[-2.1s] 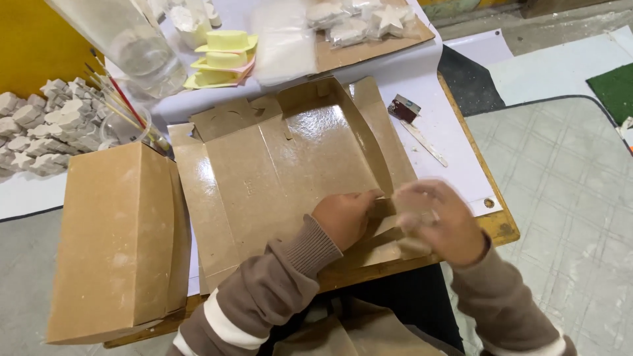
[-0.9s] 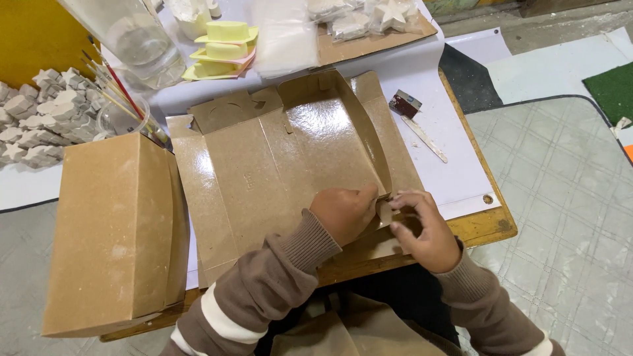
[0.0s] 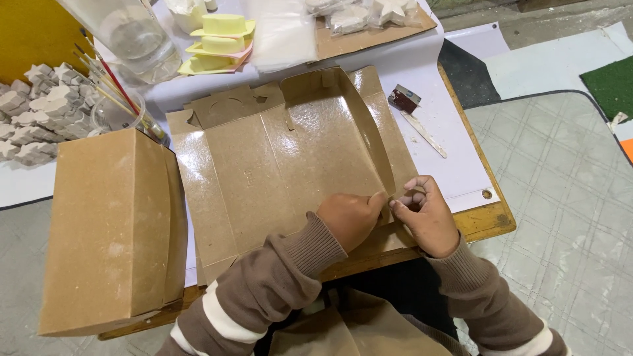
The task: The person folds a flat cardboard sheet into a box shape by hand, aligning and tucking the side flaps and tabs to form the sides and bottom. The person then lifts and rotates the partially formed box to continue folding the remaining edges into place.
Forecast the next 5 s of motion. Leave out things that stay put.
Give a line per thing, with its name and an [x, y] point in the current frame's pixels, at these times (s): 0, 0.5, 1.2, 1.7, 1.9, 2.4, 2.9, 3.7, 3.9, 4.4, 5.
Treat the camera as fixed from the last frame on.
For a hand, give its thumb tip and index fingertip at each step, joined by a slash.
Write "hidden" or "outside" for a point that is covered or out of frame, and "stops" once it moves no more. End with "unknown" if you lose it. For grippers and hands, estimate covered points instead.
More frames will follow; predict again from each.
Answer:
right hand: [394, 204]/[407, 188] [395, 205]/[408, 185] [395, 207]/[409, 186] [391, 206]/[396, 203] [393, 209]/[395, 211] [396, 209]/[398, 213] [395, 213]/[398, 209] [393, 208]/[391, 208] [395, 206]/[392, 209] [389, 209]/[388, 214] [394, 191]/[389, 196]

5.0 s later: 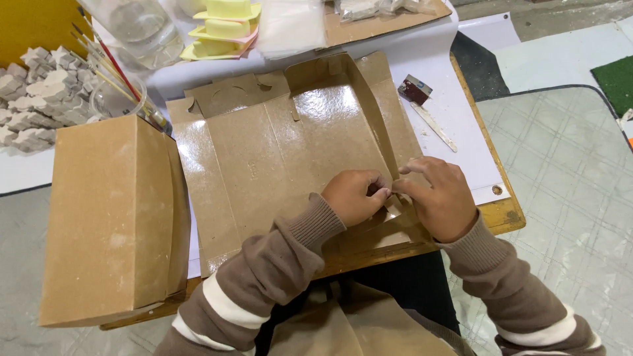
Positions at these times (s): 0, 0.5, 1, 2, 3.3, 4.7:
left hand: [387, 190]/[387, 191] [388, 191]/[388, 192] [390, 189]/[392, 192] [391, 185]/[394, 190] [393, 188]/[393, 187] [399, 196]/[396, 194]
right hand: [402, 183]/[397, 187] [404, 192]/[394, 187] [399, 191]/[395, 194] [393, 212]/[392, 197] [402, 203]/[406, 186] [409, 199]/[403, 207]

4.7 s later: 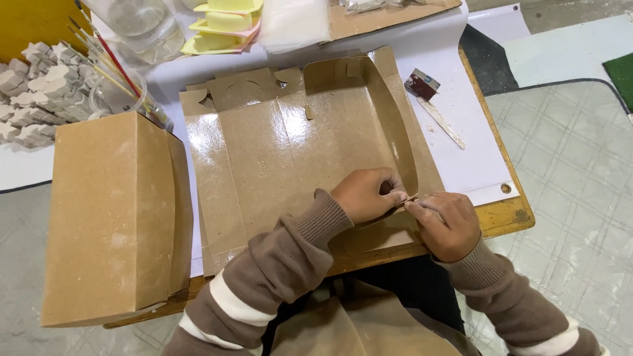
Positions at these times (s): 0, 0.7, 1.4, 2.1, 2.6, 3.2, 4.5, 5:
left hand: [404, 196]/[401, 193] [404, 194]/[405, 193] [386, 164]/[391, 161] [286, 294]/[279, 256] [269, 275]/[270, 252] [261, 231]/[261, 229] [299, 243]/[308, 230] [314, 221]/[318, 218]
right hand: [414, 199]/[408, 207] [410, 198]/[412, 193] [400, 199]/[403, 197] [383, 218]/[377, 205] [361, 224]/[342, 225] [338, 219]/[340, 221] [318, 226]/[319, 227] [332, 221]/[312, 204]

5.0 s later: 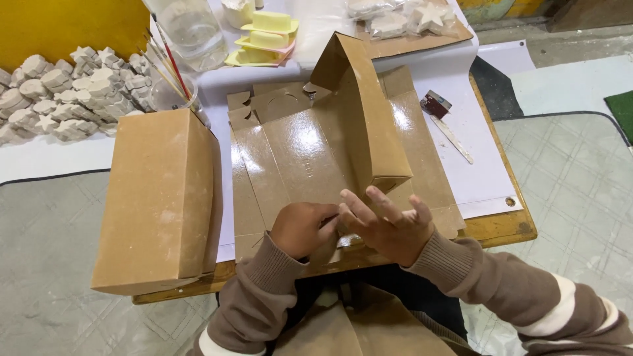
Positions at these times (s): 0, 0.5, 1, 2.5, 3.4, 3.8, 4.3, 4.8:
glossy brown foldable cardboard box: [331, 153] [331, 153] [327, 151] [323, 152] [318, 155] [317, 153] [317, 151] [346, 139]
left hand: [335, 218]/[338, 216] [343, 221]/[340, 214] [339, 217]/[342, 208] [311, 243]/[307, 243] [311, 233]/[315, 235] [322, 228]/[327, 230] [320, 228]/[323, 230] [273, 219]/[237, 204]
right hand: [355, 215]/[338, 199] [349, 241]/[333, 231] [363, 215]/[363, 189] [352, 222]/[350, 214] [348, 222]/[348, 216] [350, 220]/[348, 217] [348, 223]/[347, 214] [400, 202]/[396, 204]

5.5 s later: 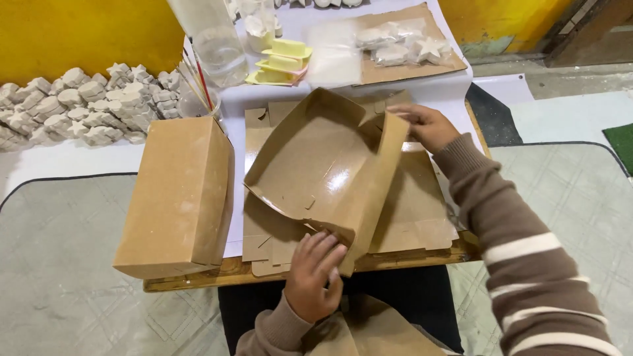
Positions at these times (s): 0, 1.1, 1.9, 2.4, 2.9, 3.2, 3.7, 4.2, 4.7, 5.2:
glossy brown foldable cardboard box: [334, 175] [338, 147] [339, 147] [320, 148] [336, 145] [322, 148] stops
left hand: [331, 269]/[343, 250] [324, 205]/[330, 211] [332, 216]/[349, 205] [353, 225]/[341, 206] [354, 205]/[355, 197] [353, 214]/[353, 213] [354, 196]/[357, 198] [357, 197]/[365, 197] stops
right hand: [397, 125]/[388, 110] [391, 198]/[386, 190] [344, 206]/[342, 197] [379, 228]/[370, 210] [379, 216]/[378, 209] [385, 205]/[384, 200] [394, 194]/[394, 192] [385, 192]/[387, 192] stops

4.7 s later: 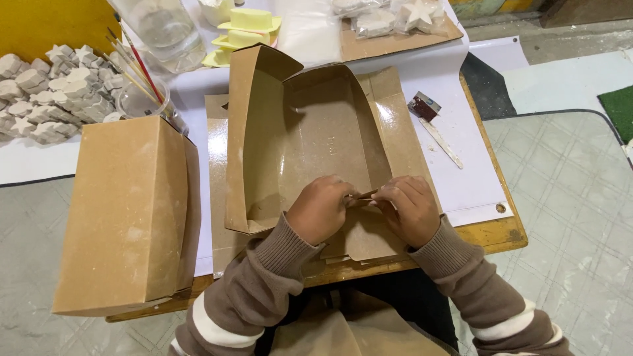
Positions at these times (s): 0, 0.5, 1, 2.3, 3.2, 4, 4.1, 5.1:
glossy brown foldable cardboard box: [300, 145] [300, 146] [297, 144] [308, 144] [303, 145] [309, 137] [312, 136] [314, 134]
left hand: [343, 202]/[355, 200] [346, 198]/[353, 198] [346, 198]/[353, 197] [311, 222]/[292, 226] [284, 223]/[289, 223] [318, 208]/[322, 200] [322, 206]/[328, 196] [333, 202]/[349, 193]
right hand: [373, 196]/[375, 195] [373, 197]/[375, 195] [373, 197]/[373, 196] [373, 194]/[362, 190] [378, 194]/[354, 193] stops

